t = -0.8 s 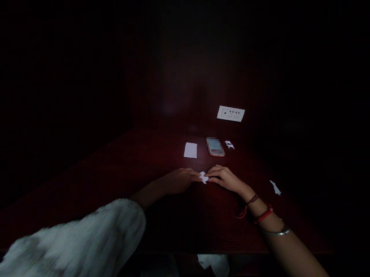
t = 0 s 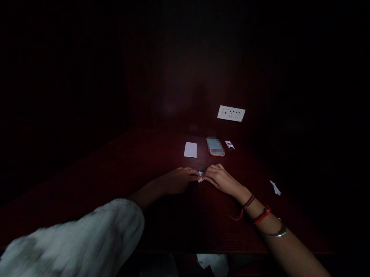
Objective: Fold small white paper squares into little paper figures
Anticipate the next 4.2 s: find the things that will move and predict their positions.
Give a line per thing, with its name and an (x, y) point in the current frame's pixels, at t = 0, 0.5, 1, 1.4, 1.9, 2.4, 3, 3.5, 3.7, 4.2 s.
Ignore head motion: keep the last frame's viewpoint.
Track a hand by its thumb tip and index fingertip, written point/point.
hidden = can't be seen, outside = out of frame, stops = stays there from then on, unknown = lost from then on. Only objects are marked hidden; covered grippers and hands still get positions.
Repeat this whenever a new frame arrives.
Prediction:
right hand: (206, 179)/(204, 180) (205, 176)/(204, 179) (205, 176)/(204, 177) (205, 175)/(202, 175) (212, 181)/(202, 180) (213, 181)/(205, 182) (204, 173)/(202, 169) (205, 174)/(202, 175) (204, 175)/(201, 173) (204, 176)/(201, 178)

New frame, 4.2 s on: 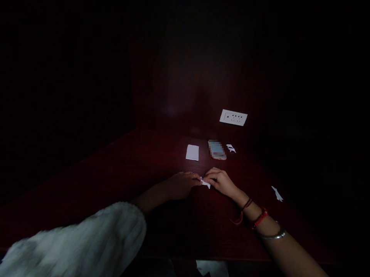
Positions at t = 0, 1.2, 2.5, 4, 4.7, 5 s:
right hand: (206, 180)/(203, 182) (210, 181)/(203, 182) (213, 183)/(204, 183) (218, 181)/(206, 181) stops

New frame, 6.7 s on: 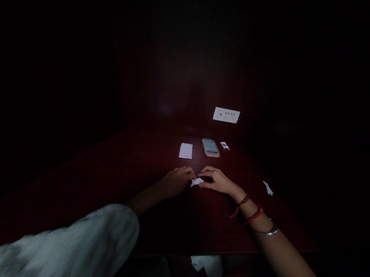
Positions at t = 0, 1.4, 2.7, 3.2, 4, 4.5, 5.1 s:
small folded white paper figure: (197, 182) (196, 181) (232, 157) (228, 152) stops
left hand: (188, 179)/(197, 179) (183, 171)/(188, 170) (216, 163)/(222, 161) (209, 156)/(211, 153) (208, 157)/(209, 153) (196, 156)/(197, 151) (165, 160)/(164, 153)
right hand: (201, 187)/(197, 177) (203, 181)/(196, 169) (235, 159)/(234, 157) (229, 153)/(228, 152) (230, 153)/(229, 150) (216, 158)/(215, 154) (188, 159)/(186, 157)

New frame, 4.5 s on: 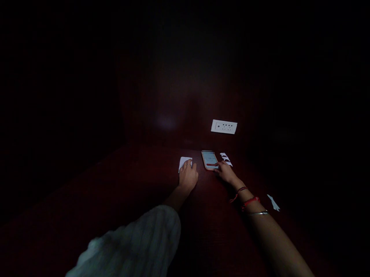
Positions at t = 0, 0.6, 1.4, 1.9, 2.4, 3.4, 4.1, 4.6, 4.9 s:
white paper sheet: (184, 163) (184, 166) (190, 163) (197, 180) (196, 190) (204, 193) (202, 197) stops
left hand: (196, 170)/(196, 165) (165, 176)/(164, 169) (170, 175)/(171, 169) (192, 181)/(195, 178) (186, 186)/(189, 180) (188, 193)/(194, 189) (184, 191)/(192, 187) (184, 188)/(190, 183) (189, 189)/(190, 179)
right hand: (216, 170)/(214, 166) (187, 174)/(185, 171) (197, 163)/(196, 164) (213, 174)/(211, 173) (205, 188)/(203, 172) (207, 189)/(203, 176) (205, 191)/(196, 188) stops

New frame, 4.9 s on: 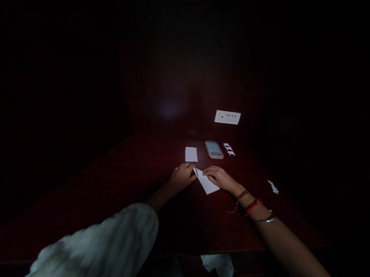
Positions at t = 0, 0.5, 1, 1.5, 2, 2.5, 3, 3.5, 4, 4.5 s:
right hand: (209, 177)/(202, 176) (209, 177)/(203, 177) (207, 178)/(199, 177) (207, 177)/(199, 176) (206, 177)/(199, 176) (208, 177)/(200, 176) (211, 179)/(200, 176) (214, 179)/(206, 178) (215, 179)/(210, 180) (210, 177)/(205, 176)

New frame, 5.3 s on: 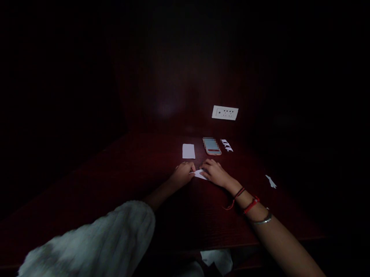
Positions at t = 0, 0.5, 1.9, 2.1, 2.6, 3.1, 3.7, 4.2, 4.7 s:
white paper sheet: (201, 175) (207, 179) (216, 176) (211, 178) (205, 169) (203, 171) (200, 175) stops
left hand: (194, 173)/(195, 172) (197, 167)/(198, 168) (186, 162)/(187, 163) (195, 165)/(195, 165) (193, 170)/(191, 172) (197, 177)/(201, 173) stops
right hand: (203, 173)/(201, 169) (203, 167)/(201, 168) (214, 165)/(214, 168) (210, 167)/(210, 170) (214, 167)/(212, 158) (210, 168)/(207, 161) (210, 177)/(202, 174) (210, 178)/(201, 177) (211, 178)/(203, 177)

